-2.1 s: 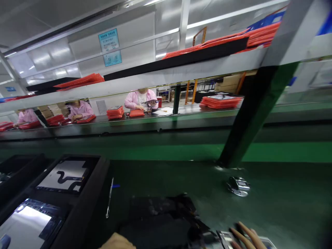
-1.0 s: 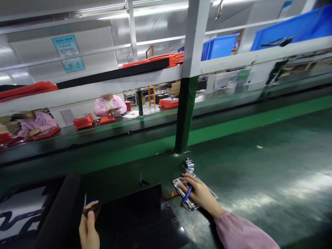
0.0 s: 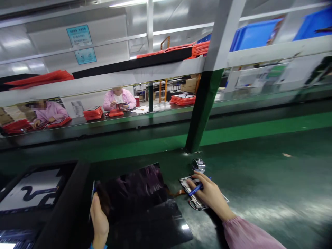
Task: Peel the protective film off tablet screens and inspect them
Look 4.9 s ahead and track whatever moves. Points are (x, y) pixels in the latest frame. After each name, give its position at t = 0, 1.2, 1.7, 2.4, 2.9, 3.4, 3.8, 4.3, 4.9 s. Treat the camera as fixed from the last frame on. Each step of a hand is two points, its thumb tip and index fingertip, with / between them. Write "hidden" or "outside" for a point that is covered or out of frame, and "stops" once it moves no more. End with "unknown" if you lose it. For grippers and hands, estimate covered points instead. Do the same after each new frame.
black tablet screen with ribbon cable: (132, 194) (135, 193) (136, 194) (144, 209) (146, 193) (140, 188) (135, 186) (136, 187) (140, 192)
clear protective film: hidden hidden hidden (144, 207) (146, 194) (140, 199) (137, 202) (129, 185) (137, 167)
blue pen: (197, 189) (169, 203) (170, 205) (191, 201) (194, 198) (192, 191) (188, 216) (169, 172) (178, 183)
left hand: (95, 195)/(103, 188) (114, 194)/(109, 188) (120, 198)/(110, 188) (104, 191)/(107, 193) (109, 211)/(105, 190) (111, 218)/(118, 195) (114, 207)/(114, 193) (111, 203)/(113, 191) (106, 192)/(120, 189)
right hand: (189, 179)/(190, 177) (159, 198)/(160, 175) (159, 198)/(161, 175) (164, 186)/(165, 173) (170, 185)/(172, 189) (165, 182)/(169, 186) (166, 199)/(158, 193) (144, 167)/(143, 167) (159, 171)/(161, 175)

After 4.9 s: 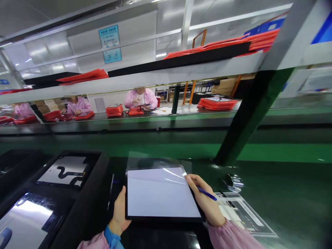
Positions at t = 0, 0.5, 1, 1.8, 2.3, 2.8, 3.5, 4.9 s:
black tablet screen with ribbon cable: (161, 193) (162, 196) (156, 195) (156, 190) (156, 190) (157, 189) (154, 190) (163, 233)
clear protective film: (159, 167) (163, 161) (158, 194) (156, 190) (156, 190) (157, 189) (154, 190) hidden
blue pen: (207, 194) (210, 199) (184, 201) (202, 209) (208, 218) (212, 216) (230, 210) (226, 245)
left hand: (127, 185)/(139, 185) (127, 183)/(140, 183) (135, 197)/(135, 187) (123, 195)/(132, 193) unknown
right hand: (185, 176)/(185, 180) (188, 177)/(187, 182) (176, 189)/(173, 182) (193, 190)/(192, 181) (192, 196)/(191, 183) (195, 195)/(193, 183) (224, 194)/(221, 186) (209, 242)/(199, 235)

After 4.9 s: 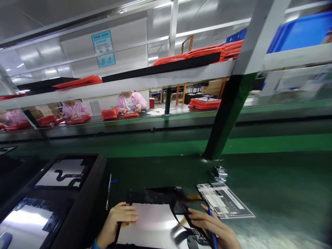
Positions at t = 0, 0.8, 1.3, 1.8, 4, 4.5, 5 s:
black tablet screen with ribbon cable: (158, 225) (165, 220) (166, 218) (162, 214) (153, 142) (157, 140) (154, 141)
black tablet screen with ribbon cable: (161, 195) (161, 195) (161, 195) (161, 195) (161, 195) (167, 197) (175, 200)
blue pen: (213, 228) (217, 216) (212, 214) (200, 223) (164, 149) (163, 149) (204, 208)
left hand: (120, 197)/(128, 200) (127, 215)/(144, 214) (159, 203)/(159, 192) (176, 222)/(172, 208) (143, 208)/(141, 187) unknown
right hand: (199, 227)/(191, 223) (192, 198)/(198, 214) (187, 199)/(197, 215) (190, 210)/(178, 202) (159, 142)/(156, 142) (158, 149)/(157, 144) (199, 203)/(188, 181)

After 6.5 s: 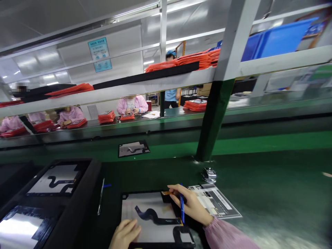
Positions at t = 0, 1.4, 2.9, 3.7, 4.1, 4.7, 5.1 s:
black tablet screen with ribbon cable: (155, 219) (155, 217) (153, 217) (150, 214) (148, 213) (144, 188) (147, 188)
blue pen: (182, 207) (182, 206) (232, 207) (207, 198) (207, 196) (175, 193) (176, 197)
right hand: (172, 194)/(168, 190) (164, 194)/(166, 197) (212, 184)/(204, 184) (198, 189)/(196, 190) (195, 186)/(197, 188) (168, 191)/(168, 175) (167, 194)/(170, 175)

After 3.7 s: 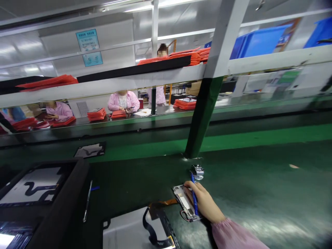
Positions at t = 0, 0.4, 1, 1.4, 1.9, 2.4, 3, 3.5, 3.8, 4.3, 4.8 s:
black tablet screen with ribbon cable: (139, 219) (137, 219) (133, 190) (137, 189) (135, 192) (138, 202) (144, 190) (142, 193) (137, 189) (136, 189) (138, 194)
clear protective film: hidden hidden hidden hidden hidden (138, 202) (144, 190) (138, 186) (139, 209) (134, 211) (132, 185)
blue pen: (195, 195) (195, 194) (164, 193) (165, 197) (167, 202) (177, 198) (183, 194) (181, 200) (188, 213) (182, 225) (159, 174)
right hand: (186, 187)/(185, 188) (184, 184)/(185, 186) (157, 191)/(158, 175) (157, 194)/(159, 174) (155, 193)/(158, 170) (159, 190)/(167, 190) (165, 185)/(180, 190) (163, 189)/(177, 195) (168, 206)/(181, 215) (166, 227)/(161, 240) (143, 172)/(155, 171)

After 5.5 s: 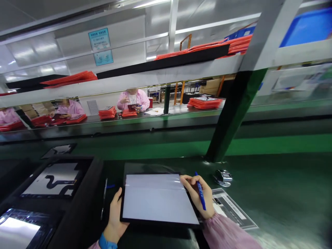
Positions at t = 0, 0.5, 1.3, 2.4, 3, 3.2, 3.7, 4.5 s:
black tablet screen with ribbon cable: (158, 199) (161, 203) (156, 196) (153, 192) (152, 194) (151, 194) (157, 198) (168, 241)
clear protective film: (155, 176) (161, 167) (154, 195) (153, 192) (152, 194) (151, 194) (157, 198) hidden
blue pen: (200, 192) (203, 193) (162, 196) (221, 222) (222, 208) (221, 206) (220, 218) outside
left hand: (125, 187)/(134, 189) (127, 189)/(135, 190) (121, 190)/(134, 188) (121, 189)/(128, 187) (122, 190)/(126, 185) (123, 191)/(125, 186) (132, 203)/(128, 190) (132, 231)/(146, 231)
right hand: (182, 178)/(193, 185) (188, 178)/(201, 185) (159, 188)/(153, 181) (199, 204)/(199, 194) (212, 199)/(207, 191) (212, 197)/(208, 193) (198, 200)/(198, 186) (223, 225)/(206, 214)

